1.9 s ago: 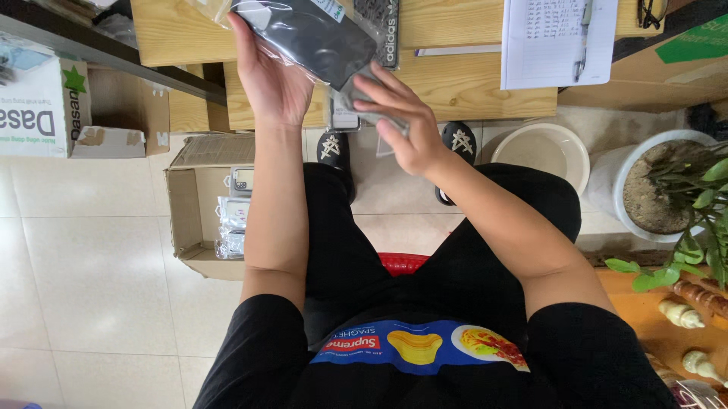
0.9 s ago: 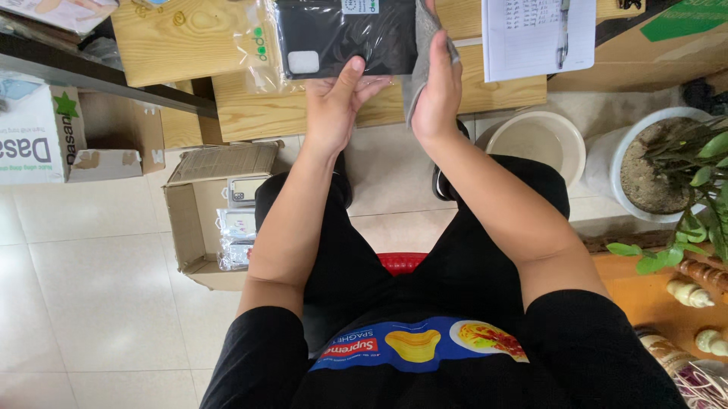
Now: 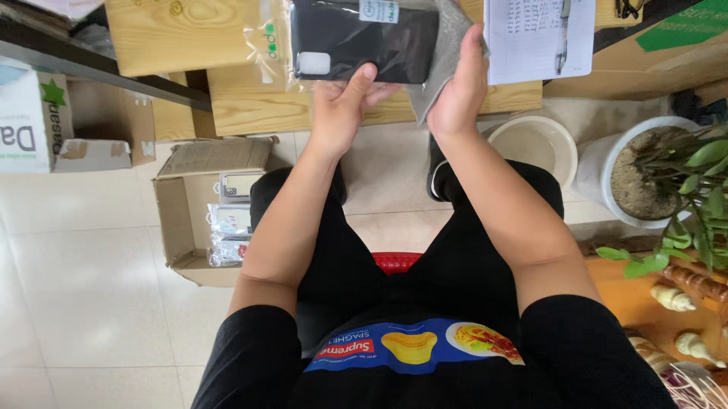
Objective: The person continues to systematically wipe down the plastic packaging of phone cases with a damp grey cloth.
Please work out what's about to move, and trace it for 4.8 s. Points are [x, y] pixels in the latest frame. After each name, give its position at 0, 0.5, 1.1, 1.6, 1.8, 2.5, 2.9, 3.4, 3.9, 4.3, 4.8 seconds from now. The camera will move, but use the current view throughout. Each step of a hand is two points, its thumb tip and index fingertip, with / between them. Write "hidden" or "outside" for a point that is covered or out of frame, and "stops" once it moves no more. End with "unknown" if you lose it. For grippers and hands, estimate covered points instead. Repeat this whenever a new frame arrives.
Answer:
black phone case in clear plastic bag: [362, 42] [302, 16] [351, 52] [368, 53] [347, 42] [315, 37] [289, 27] [345, 47] [304, 25] [357, 25] [354, 38]
grey cloth: [444, 57] [373, 101] [397, 44] [417, 24] [359, 50] [364, 72] [403, 81] [362, 54] [374, 69] [386, 33] [414, 67]
left hand: [374, 72]/[361, 108] [320, 40]/[329, 30] [364, 81]/[363, 58] [356, 64]/[381, 59] [311, 52]/[387, 38] [254, 33]/[311, 8] [227, 35]/[290, 33] [337, 57]/[359, 45] [236, 33]/[290, 3] [349, 64]/[351, 12] [304, 60]/[341, 15]
right hand: [481, 36]/[458, 10] [410, 72]/[409, 78] [400, 52]/[395, 13] [406, 89]/[387, 22] [371, 108]/[342, 56] [377, 124]/[351, 105] [447, 48]/[433, 50] [365, 117]/[336, 63] [393, 92]/[364, 78] [407, 79]/[380, 11] [420, 40]/[398, 43]

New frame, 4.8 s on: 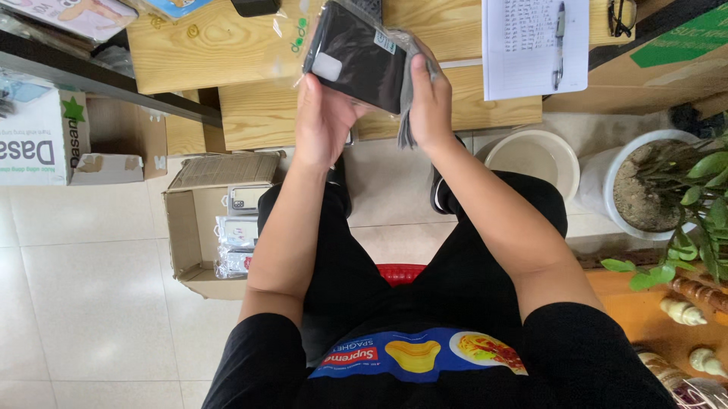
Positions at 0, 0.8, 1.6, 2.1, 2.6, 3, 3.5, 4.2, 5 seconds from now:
black phone case in clear plastic bag: [357, 59] [327, 56] [297, 37] [306, 36] [352, 44] [332, 51] [355, 59] [312, 45] [353, 67]
grey cloth: [414, 85] [359, 91] [376, 99] [357, 87] [422, 48] [391, 90] [417, 65] [374, 117] [358, 99]
left hand: [311, 79]/[346, 39] [290, 65]/[312, 38] [283, 58]/[310, 34] [287, 60]/[334, 43] [359, 84]/[362, 68] [321, 84]/[319, 51] [374, 86]/[375, 66] [336, 68]/[350, 75] [317, 84]/[368, 63]
right hand: [419, 61]/[399, 64] [347, 158]/[324, 113] [392, 106]/[376, 76] [357, 139]/[335, 112] [462, 61]/[427, 36] [411, 66]/[399, 90] [440, 56]/[428, 44] [390, 85]/[378, 91] [340, 172]/[314, 127]

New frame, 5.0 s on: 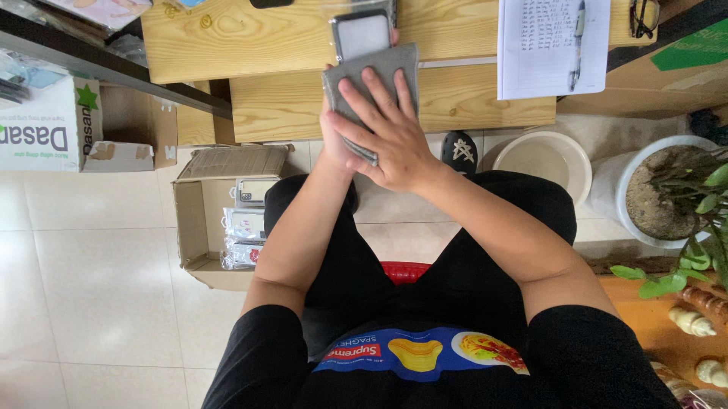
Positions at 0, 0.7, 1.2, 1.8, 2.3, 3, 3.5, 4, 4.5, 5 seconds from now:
black phone case in clear plastic bag: [366, 62] [395, 89] [379, 59] [421, 109] [338, 70] [382, 76] [380, 53] [406, 101] [376, 63] [368, 50]
grey cloth: [371, 95] [459, 67] [378, 96] [460, 60] [376, 101] [449, 73] [386, 95] [421, 53] [442, 61] [372, 102]
left hand: [330, 79]/[381, 58] [383, 104]/[391, 75] [329, 82]/[386, 70] [408, 141]/[416, 69] [322, 91]/[339, 62] [373, 95]/[365, 47] [341, 81]/[379, 74] [403, 109]/[406, 70] [350, 81]/[347, 33] [314, 75]/[348, 35]
right hand: [349, 168]/[325, 122] [510, 46]/[509, 33] [359, 150]/[351, 93] [494, 28]/[487, 10] [374, 140]/[374, 95] [474, 66]/[454, 23] [360, 141]/[354, 91] [411, 80]/[417, 21] [464, 63]/[455, 15] [356, 148]/[348, 95]

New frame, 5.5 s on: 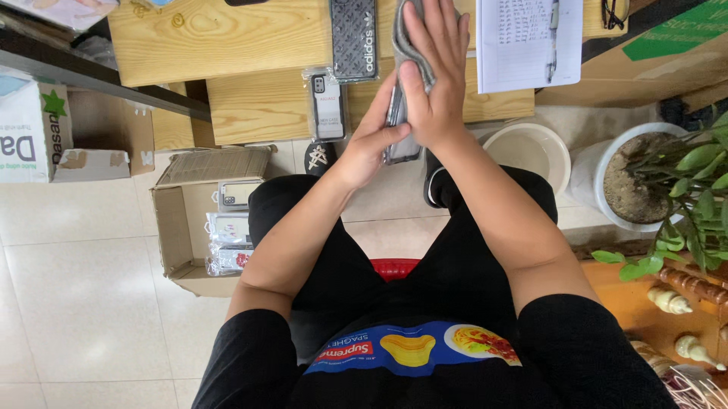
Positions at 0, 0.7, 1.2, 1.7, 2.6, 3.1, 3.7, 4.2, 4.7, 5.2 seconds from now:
black phone case in clear plastic bag: [400, 108] [354, 52] [370, 120] [358, 110] [364, 107] [373, 122] [371, 117] [380, 142] [372, 146] [381, 140]
grey cloth: [419, 36] [357, 98] [371, 68] [375, 68] [392, 55] [386, 45] [389, 51] [374, 61] [372, 70] [394, 43]
left hand: [409, 130]/[406, 71] [306, 84]/[346, 59] [378, 108]/[370, 95] [373, 95]/[375, 61] [366, 100]/[369, 49] [383, 105]/[381, 61] [369, 113]/[386, 60] [384, 110]/[390, 92] [376, 116]/[378, 115] [384, 126]/[382, 59]
right hand: [410, 68]/[409, 14] [341, 157]/[319, 114] [370, 117]/[350, 76] [385, 104]/[364, 71] [381, 97]/[370, 57] [385, 69]/[389, 27] [392, 67]/[395, 29] [361, 126]/[338, 81] [356, 136]/[331, 97] [400, 64]/[395, 29]

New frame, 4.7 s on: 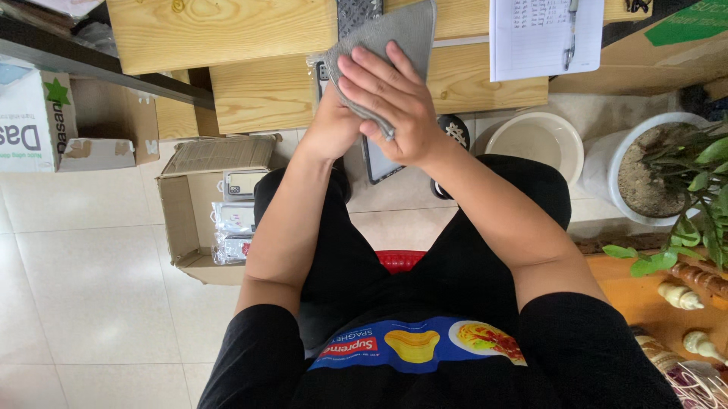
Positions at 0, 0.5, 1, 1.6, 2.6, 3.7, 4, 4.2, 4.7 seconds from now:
black phone case in clear plastic bag: [380, 139] [389, 133] [380, 137] [378, 155] [368, 112] [367, 132] [379, 149] [380, 150] [379, 130]
grey cloth: [381, 59] [405, 29] [379, 63] [392, 74] [423, 48] [359, 85] [386, 70] [396, 64] [419, 25]
left hand: [385, 107]/[386, 106] [393, 118]/[392, 47] [401, 91]/[386, 39] [398, 121]/[403, 95] [358, 101]/[349, 13] [329, 84]/[321, 105] [370, 114]/[392, 67] [414, 146]/[421, 98] [383, 104]/[370, 30]
right hand: [364, 129]/[338, 88] [411, 52]/[406, 14] [377, 117]/[344, 75] [373, 145]/[335, 103] [445, 68]/[417, 28] [364, 144]/[328, 94] [360, 112]/[348, 55] [390, 66]/[373, 32] [400, 87]/[391, 25]

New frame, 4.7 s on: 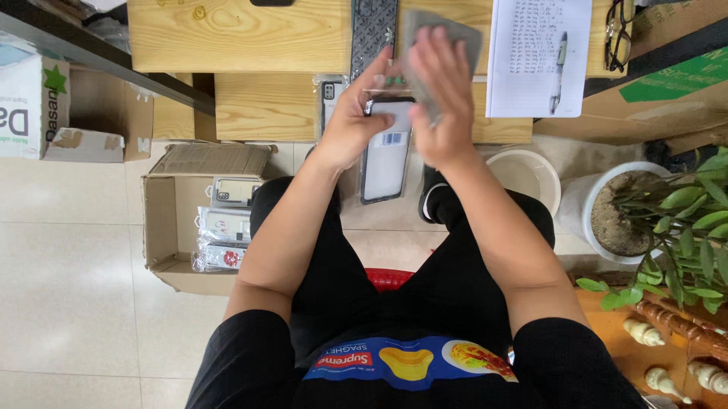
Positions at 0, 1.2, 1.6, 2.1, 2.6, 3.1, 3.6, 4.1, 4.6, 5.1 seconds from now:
black phone case in clear plastic bag: [387, 149] [356, 71] [403, 139] [372, 91] [357, 65] [402, 106] [382, 64] [422, 140] [369, 64] [396, 62]
grey cloth: [439, 59] [377, 119] [410, 72] [456, 75] [386, 100] [448, 80] [380, 111] [453, 71] [416, 107] [395, 103]
left hand: [393, 125]/[388, 58] [310, 44]/[358, 42] [380, 107]/[417, 94] [349, 79]/[369, 75] [327, 52]/[361, 41] [383, 83]/[405, 73] [338, 70]/[389, 66] [426, 129]/[433, 98] [329, 62]/[381, 50] [371, 95]/[394, 70]
right hand: [417, 111]/[413, 56] [346, 159]/[341, 119] [410, 86]/[422, 40] [495, 67]/[491, 61] [371, 122]/[381, 84] [474, 56]/[459, 77] [345, 154]/[347, 107] [443, 89]/[440, 41] [398, 160]/[393, 105] [379, 138]/[377, 85]

